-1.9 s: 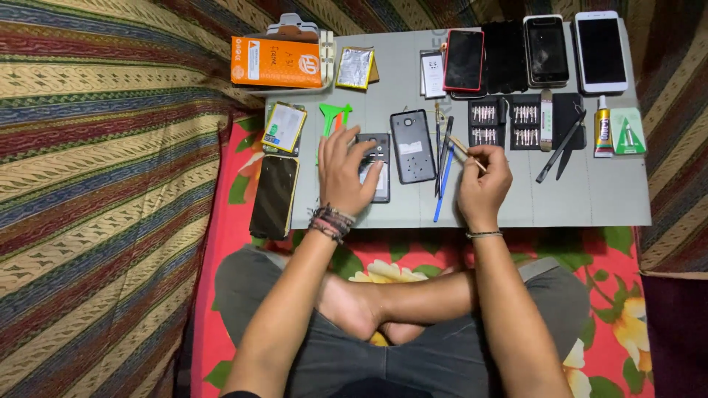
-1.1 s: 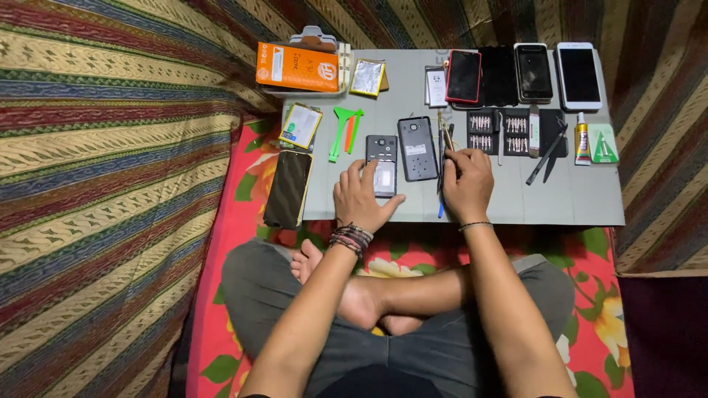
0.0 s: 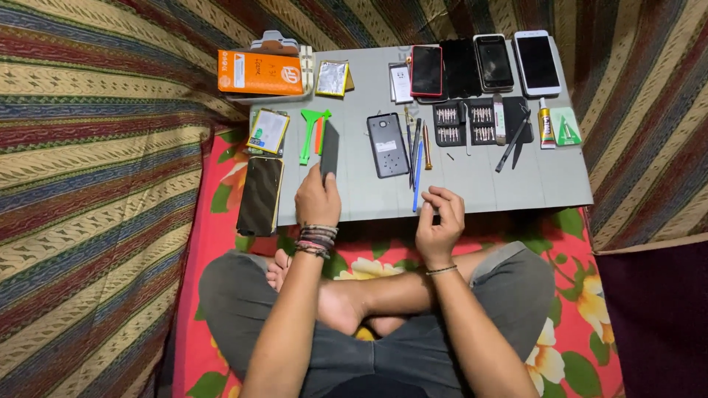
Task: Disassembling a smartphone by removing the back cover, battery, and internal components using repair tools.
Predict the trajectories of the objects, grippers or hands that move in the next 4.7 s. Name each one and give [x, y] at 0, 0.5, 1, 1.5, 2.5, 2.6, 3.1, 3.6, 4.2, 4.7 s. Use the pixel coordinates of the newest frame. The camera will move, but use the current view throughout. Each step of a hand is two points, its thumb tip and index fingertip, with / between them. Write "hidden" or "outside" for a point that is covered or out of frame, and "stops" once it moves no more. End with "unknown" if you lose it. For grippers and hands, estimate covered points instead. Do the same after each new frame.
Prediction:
black smartphone without back cover: [329, 153] [355, 194] [357, 192] [319, 176] [337, 193] [359, 193] [373, 248] [355, 183] [299, 167] [334, 184]
left hand: [328, 174]/[322, 163] [357, 216]/[349, 205] [359, 213]/[328, 192] [293, 179]/[332, 161] [317, 199]/[346, 194] [334, 195]/[363, 192] [369, 230]/[389, 230] [337, 195]/[367, 183] [277, 171]/[305, 150] [309, 201]/[343, 183]
right hand: [427, 201]/[421, 195] [388, 222]/[385, 209] [367, 214]/[364, 195] [312, 263]/[309, 217] [318, 238]/[328, 183] [319, 242]/[336, 178] [372, 176]/[384, 134] [341, 231]/[341, 177] [377, 244]/[368, 226] [300, 258]/[300, 206]

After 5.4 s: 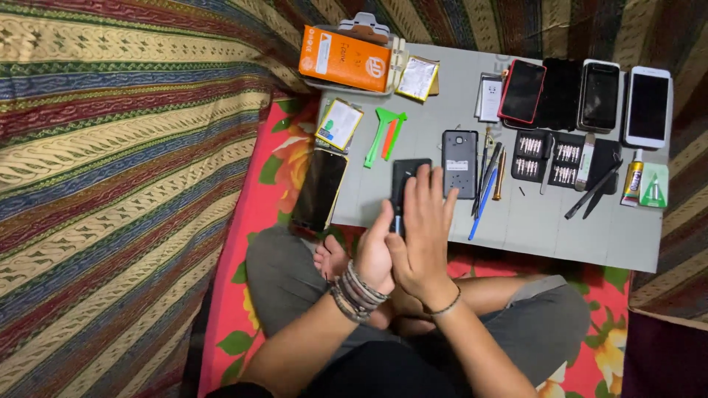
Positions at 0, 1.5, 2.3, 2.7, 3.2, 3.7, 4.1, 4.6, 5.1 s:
black smartphone without back cover: [407, 195] [433, 215] [451, 209] [425, 195] [402, 192] [384, 202] [395, 206] [408, 213] [408, 213]
flat metal pry tool: [585, 161] [585, 161] [573, 162] [598, 172] [465, 240] [448, 259] [452, 260] [473, 251] [457, 248]
left hand: [380, 208]/[401, 208] [407, 198]/[443, 201] [433, 189]/[462, 200] [403, 184]/[436, 181] [384, 192]/[407, 166] [374, 207]/[381, 167] [393, 220]/[388, 173] [407, 228]/[400, 177] [409, 225]/[398, 182]
right hand: [387, 234]/[408, 177] [523, 228]/[523, 220] [567, 179]/[577, 179] [595, 188]/[594, 190] [462, 263]/[461, 237] [450, 266]/[447, 247] [454, 267]/[453, 245] [469, 264]/[483, 245] [428, 292]/[450, 218]

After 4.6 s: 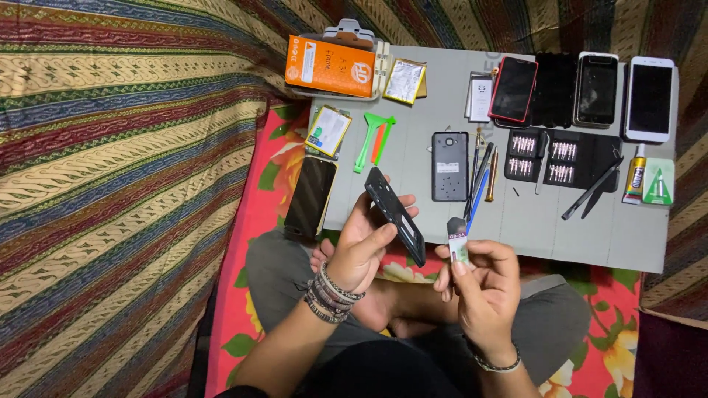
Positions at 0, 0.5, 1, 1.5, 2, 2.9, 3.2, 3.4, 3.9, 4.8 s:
black smartphone without back cover: [395, 216] [397, 215] [401, 218] [409, 226] [419, 235] [424, 239] [423, 237] [423, 237] [417, 229] [414, 228]
flat metal pry tool: [459, 254] [441, 253] [473, 264] [468, 275] [467, 275] [470, 279] [469, 280] [470, 280] [469, 280] [478, 275]
left hand: [393, 231]/[387, 179] [397, 228]/[386, 184] [402, 243]/[392, 183] [410, 256]/[400, 193] [423, 266]/[413, 200] [428, 273]/[415, 202] [429, 273]/[414, 203] [428, 271]/[410, 202] [425, 264]/[403, 198] [425, 262]/[398, 199]
right hand: [458, 266]/[472, 246] [416, 295]/[436, 220] [470, 269]/[462, 231] [447, 269]/[446, 247] [444, 271]/[444, 242] [442, 270]/[447, 242] [440, 269]/[447, 243] [440, 269]/[446, 243] [443, 264]/[446, 242] [457, 263]/[454, 240]

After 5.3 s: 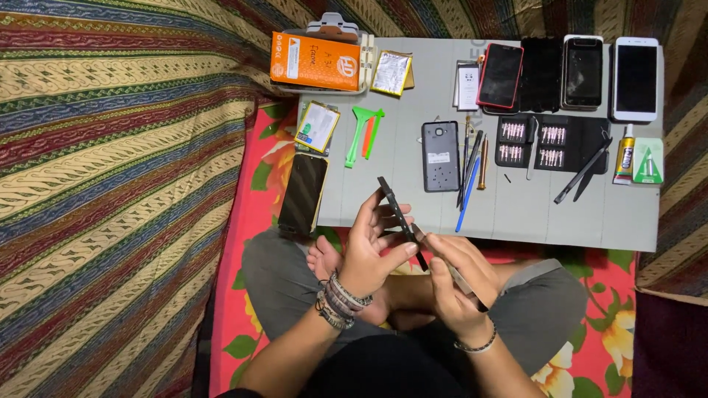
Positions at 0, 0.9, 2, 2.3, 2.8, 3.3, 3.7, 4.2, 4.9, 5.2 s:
black smartphone without back cover: [402, 221] [394, 218] [394, 218] [392, 216] [389, 216] [384, 211] [375, 206] [377, 206] [374, 204] [369, 203]
flat metal pry tool: [454, 272] [441, 277] [447, 272] [449, 272] [447, 272] [441, 271] [442, 261] [432, 269] [449, 273] [433, 281]
left hand: [410, 251]/[385, 192] [412, 249]/[378, 189] [401, 242]/[377, 186] [401, 243]/[374, 185] [406, 241]/[370, 184] [403, 240]/[363, 183] [396, 239]/[356, 186] [396, 234]/[358, 177] [384, 220]/[351, 175] [384, 218]/[344, 175]
right hand: [427, 260]/[430, 239] [416, 257]/[416, 239] [422, 257]/[419, 235] [420, 257]/[416, 237] [422, 251]/[410, 239] [421, 248]/[408, 239] [420, 249]/[415, 231] [408, 246]/[398, 231] [423, 255]/[413, 242] [410, 256]/[400, 243]

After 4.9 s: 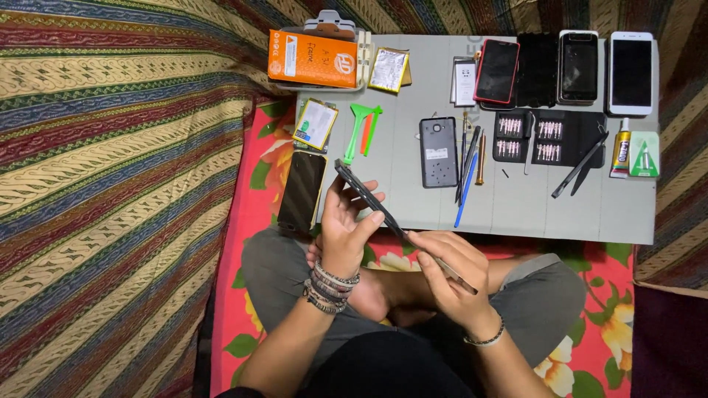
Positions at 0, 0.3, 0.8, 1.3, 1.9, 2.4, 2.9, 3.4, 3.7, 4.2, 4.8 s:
flat metal pry tool: [446, 266] [430, 275] [434, 257] [435, 253] [432, 270] [420, 277] [418, 280] [425, 275] [432, 270] [415, 278] [415, 278]
left hand: [381, 215]/[348, 172] [381, 214]/[341, 171] [379, 212]/[338, 176] [371, 204]/[352, 179] [344, 199]/[362, 186] [354, 205]/[370, 187] [345, 197]/[373, 189] [343, 194]/[381, 190] [342, 198]/[381, 190] [353, 207]/[377, 190] [351, 204]/[369, 197]
right hand: [419, 249]/[410, 237] [406, 251]/[397, 238] [412, 241]/[400, 228] [411, 241]/[401, 226] [405, 261]/[401, 242] [393, 259]/[390, 244] [392, 262]/[388, 250] [401, 261]/[400, 244] [407, 261]/[411, 241] [390, 262]/[392, 248] [394, 266]/[387, 253]

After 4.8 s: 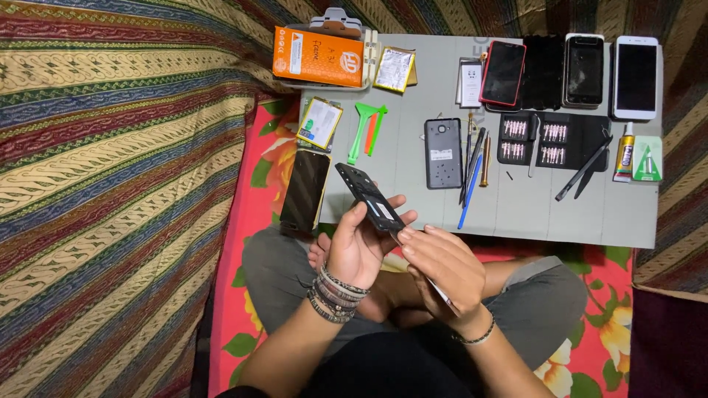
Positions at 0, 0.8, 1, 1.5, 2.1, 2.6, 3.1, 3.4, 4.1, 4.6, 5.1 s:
black smartphone without back cover: [371, 201] [350, 200] [347, 201] [354, 201] [365, 202] [362, 203] [362, 202] [360, 201] [366, 197] [393, 219] [388, 223]
flat metal pry tool: [426, 277] [406, 277] [423, 267] [428, 267] [434, 282] [431, 283] [440, 273] [412, 282] [472, 260] [435, 271] [441, 275]
black plastic phone midframe: hidden hidden hidden hidden hidden hidden hidden hidden hidden [395, 219] [413, 212]
left hand: [358, 203]/[376, 197] [347, 207]/[346, 188] [351, 210]/[341, 189] [349, 206]/[352, 190] [347, 203]/[372, 187] [350, 211]/[365, 184] [348, 206]/[370, 188] [346, 204]/[365, 194] [344, 208]/[380, 178] [375, 246]/[404, 212] [370, 244]/[400, 221]
right hand: [405, 265]/[398, 253] [408, 278]/[379, 241] [405, 252]/[395, 235] [408, 254]/[396, 234] [406, 266]/[399, 249] [400, 269]/[395, 252] [408, 257]/[396, 246] [402, 266]/[383, 244] [453, 255]/[450, 231] [399, 264]/[411, 241] [408, 266]/[417, 254]

